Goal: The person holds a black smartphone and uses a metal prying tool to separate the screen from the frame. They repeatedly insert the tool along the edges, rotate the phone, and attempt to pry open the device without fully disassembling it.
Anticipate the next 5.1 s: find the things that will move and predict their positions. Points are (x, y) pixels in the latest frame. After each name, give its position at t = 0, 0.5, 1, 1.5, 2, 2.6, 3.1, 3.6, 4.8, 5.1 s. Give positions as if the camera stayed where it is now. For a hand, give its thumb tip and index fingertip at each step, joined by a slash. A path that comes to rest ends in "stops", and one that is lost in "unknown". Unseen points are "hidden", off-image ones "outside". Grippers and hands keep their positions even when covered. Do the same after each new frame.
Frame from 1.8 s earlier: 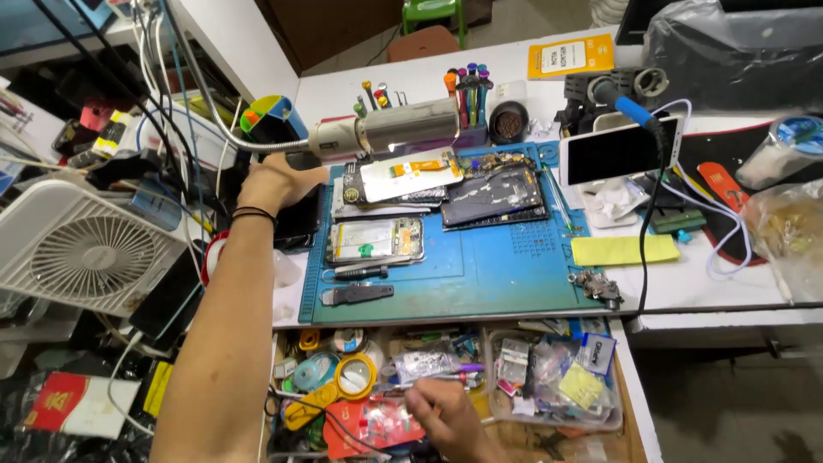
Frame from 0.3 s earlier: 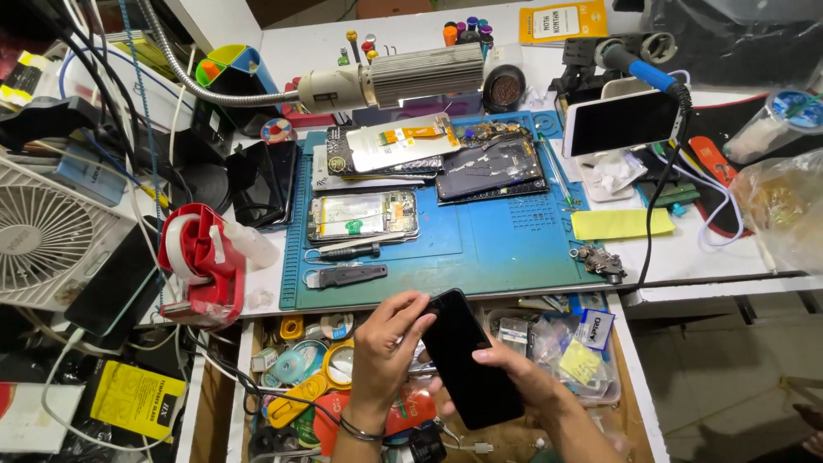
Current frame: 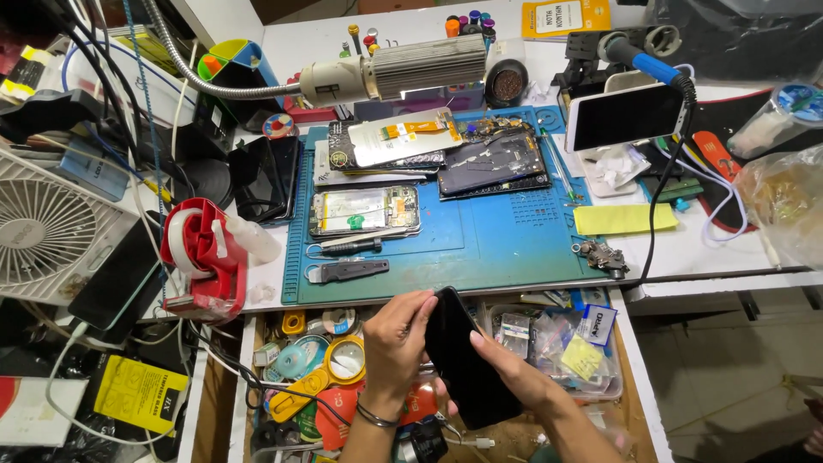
black Vivo smartphone: (468, 360) (470, 357) (467, 355) (469, 346) (472, 351) (477, 352) (476, 346) (454, 378) (527, 315) (525, 306)
left hand: (433, 304)/(436, 295) (437, 306)/(438, 291) (437, 306)/(437, 291) (430, 311)/(426, 285) (427, 312)/(427, 291) (443, 341)/(444, 306) (440, 331)/(438, 299) (439, 325)/(423, 332) (529, 383)/(517, 331) (504, 358)/(510, 350)
right hand: (467, 334)/(434, 360) (469, 334)/(438, 335) (467, 336)/(440, 327) (478, 325)/(427, 349) (481, 326)/(427, 352) (507, 354)/(453, 330) (495, 350)/(448, 341) (465, 342)/(423, 394) (549, 289)/(543, 265) (550, 282)/(558, 261)

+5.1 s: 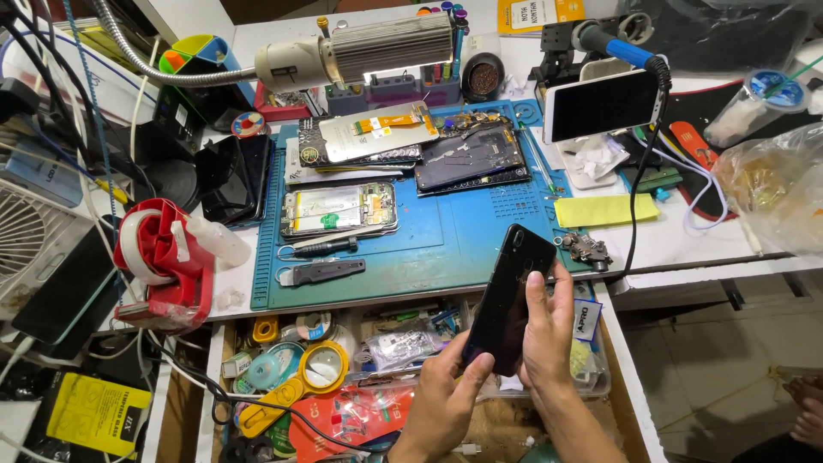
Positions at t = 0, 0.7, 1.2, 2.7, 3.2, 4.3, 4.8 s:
black Vivo smartphone: (509, 300) (514, 296) (484, 291) (477, 307) (475, 308) (476, 314) (482, 307)
left hand: (489, 355)/(496, 348) (488, 353)/(483, 321) (475, 344)/(445, 300) (474, 351)/(460, 288) (473, 347)/(461, 291) (468, 349)/(462, 300) (486, 362)/(454, 298)
right hand: (535, 275)/(543, 253) (508, 306)/(510, 249) (483, 301)/(459, 271) (475, 325)/(478, 268) (475, 324)/(475, 268) (473, 319)/(481, 268) (488, 298)/(474, 280)

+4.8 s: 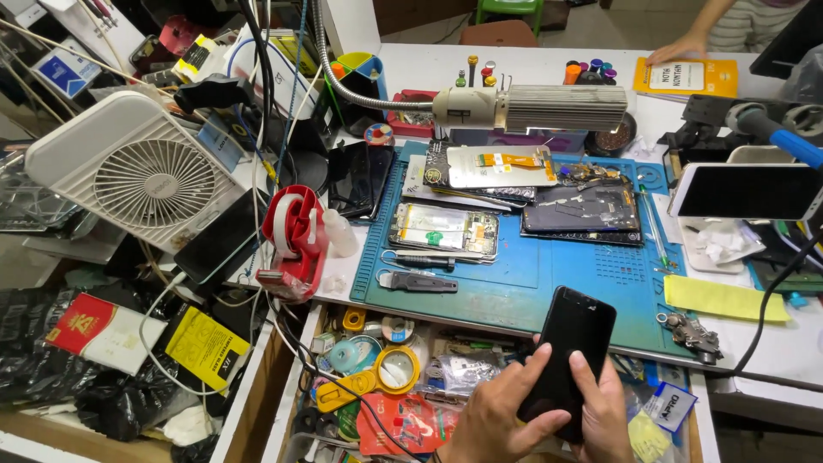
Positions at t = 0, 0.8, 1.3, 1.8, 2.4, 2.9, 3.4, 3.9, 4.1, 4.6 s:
black Vivo smartphone: (568, 360) (547, 368) (548, 379) (552, 377) (555, 379) (558, 380) (557, 379) (575, 379) (569, 373) (569, 373)
left hand: (564, 417)/(543, 344) (543, 405)/(529, 377) (558, 416)/(545, 377) (566, 436)/(569, 390) (598, 456)/(584, 422) (592, 444)/(601, 414) (590, 443)/(603, 413) (589, 446)/(608, 424) (590, 445)/(598, 409) (591, 445)/(595, 413)
right hand: (575, 353)/(561, 331) (554, 356)/(525, 345) (549, 368)/(510, 356) (551, 379)/(515, 356) (546, 358)/(512, 360) (534, 378)/(514, 368) (524, 383)/(512, 363) (554, 360)/(532, 350) (554, 362)/(533, 352) (559, 356)/(534, 355)

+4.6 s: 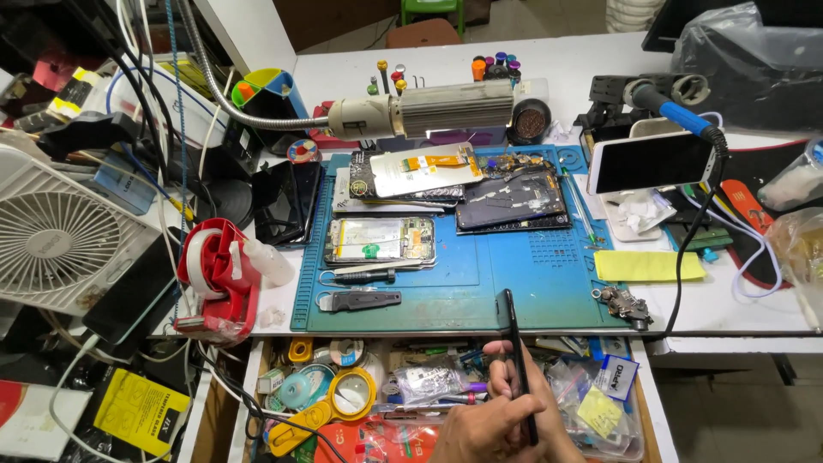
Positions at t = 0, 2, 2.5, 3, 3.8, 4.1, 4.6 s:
black Vivo smartphone: (517, 364) (494, 351) (489, 347) (524, 375) (533, 372) (541, 377) (529, 380)
left hand: (542, 435)/(541, 402) (493, 372)/(496, 381) (492, 370)/(497, 374) (484, 389)/(465, 445) (209, 402)/(158, 380) (332, 427)/(350, 441) (360, 305)/(369, 282)

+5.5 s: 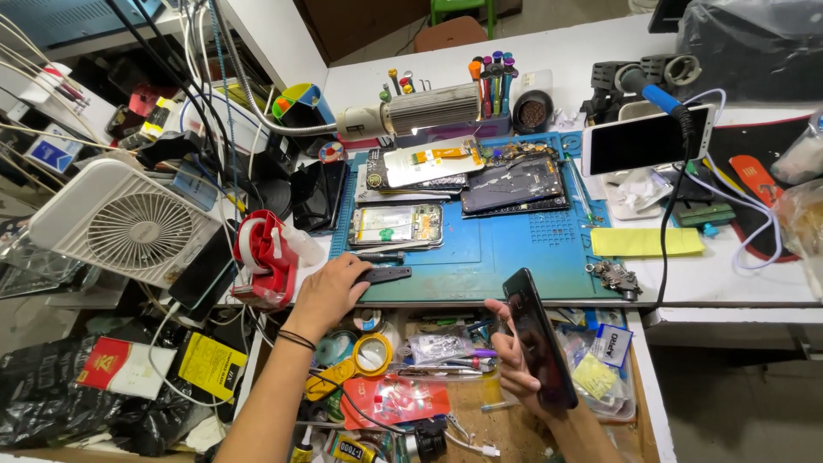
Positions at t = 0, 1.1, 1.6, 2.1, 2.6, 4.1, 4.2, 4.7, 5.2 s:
black Vivo smartphone: (540, 340) (485, 354) (513, 339) (535, 334) (512, 332) (517, 356) (513, 348) stops
black-handled metal prying tool: (381, 275) (451, 375) (467, 394) (449, 430) (488, 406) (360, 383) (389, 342) (459, 317) (458, 333)
left hand: (367, 285)/(368, 268) (480, 377)/(485, 369) (487, 390)/(501, 368) (473, 403)/(487, 402) (515, 403)/(491, 391) (377, 357)/(409, 367) (410, 325)/(427, 329) (480, 309)/(484, 289) (478, 321)/(486, 309)
right hand: (536, 328)/(488, 304) (487, 335)/(507, 291) (527, 336)/(483, 328) (565, 317)/(491, 298) (512, 340)/(507, 308) (528, 336)/(494, 301) (522, 335)/(496, 309) (513, 342)/(507, 320) (508, 347)/(494, 322)

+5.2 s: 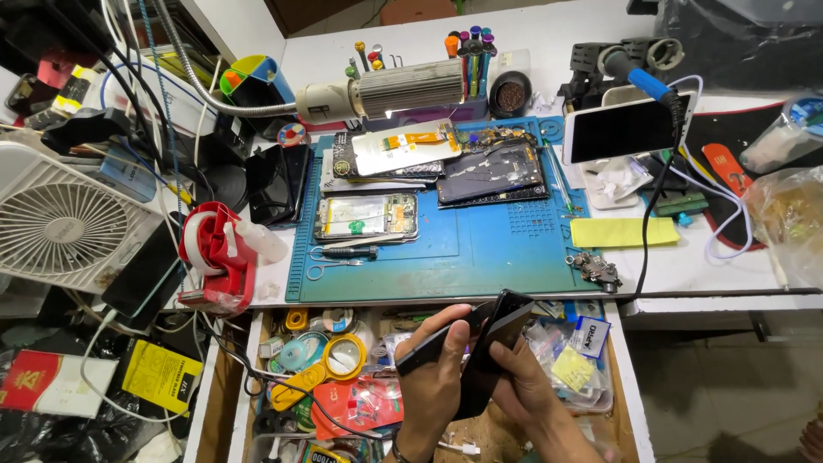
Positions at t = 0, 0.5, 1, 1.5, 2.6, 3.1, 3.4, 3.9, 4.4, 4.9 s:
black Vivo smartphone: (492, 351) (491, 353) (495, 352) (499, 358) (504, 353) (506, 356) (509, 355) (512, 354) (498, 361) (487, 365)
black-handled metal prying tool: (442, 340) (436, 341) (446, 344) (454, 377) (446, 354) (451, 363) (453, 383) (457, 389) (430, 392) (429, 432)
left hand: (464, 326)/(471, 312) (455, 326)/(463, 315) (466, 328)/(472, 314) (473, 343)/(478, 317) (474, 341)/(474, 320) (481, 346)/(482, 329) (483, 357)/(486, 340) (486, 359)/(490, 340) (462, 360)/(466, 346) (447, 376)/(455, 363)
right hand: (492, 347)/(476, 320) (490, 346)/(477, 326) (492, 344)/(479, 322) (486, 341)/(488, 320) (510, 336)/(496, 326) (508, 341)/(499, 325) (509, 340)/(498, 328) (506, 339)/(499, 327) (486, 341)/(490, 332) (475, 342)/(478, 336)

